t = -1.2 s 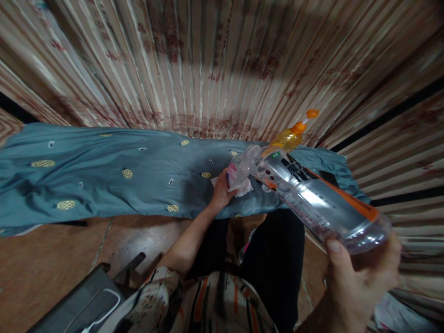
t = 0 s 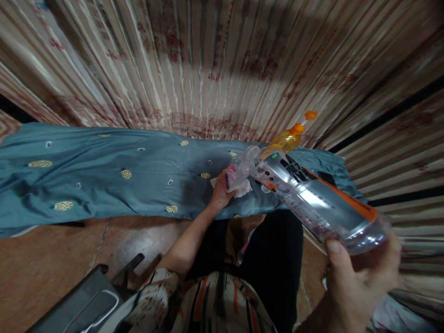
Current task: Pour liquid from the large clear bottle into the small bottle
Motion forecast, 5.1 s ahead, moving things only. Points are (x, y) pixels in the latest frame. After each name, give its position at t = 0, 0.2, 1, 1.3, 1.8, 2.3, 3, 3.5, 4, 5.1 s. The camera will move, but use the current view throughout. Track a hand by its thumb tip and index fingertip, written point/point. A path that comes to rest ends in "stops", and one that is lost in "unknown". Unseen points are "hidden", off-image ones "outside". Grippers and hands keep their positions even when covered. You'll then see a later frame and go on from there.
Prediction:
right hand: (317, 232)/(375, 213) (318, 232)/(374, 214) (317, 232)/(374, 215) (318, 232)/(374, 215) (317, 234)/(372, 216) (318, 232)/(372, 214) (311, 234)/(366, 217) (311, 234)/(366, 218) (312, 233)/(367, 217) (313, 232)/(371, 217)

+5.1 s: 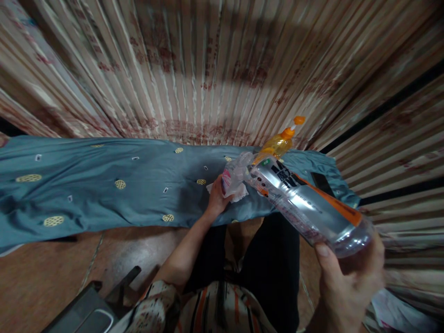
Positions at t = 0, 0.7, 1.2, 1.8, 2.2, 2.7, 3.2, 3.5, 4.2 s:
left hand: (237, 195)/(224, 176) (236, 195)/(224, 175) (236, 195)/(225, 173) (239, 191)/(220, 165) (243, 189)/(229, 165) (242, 188)/(231, 169) stops

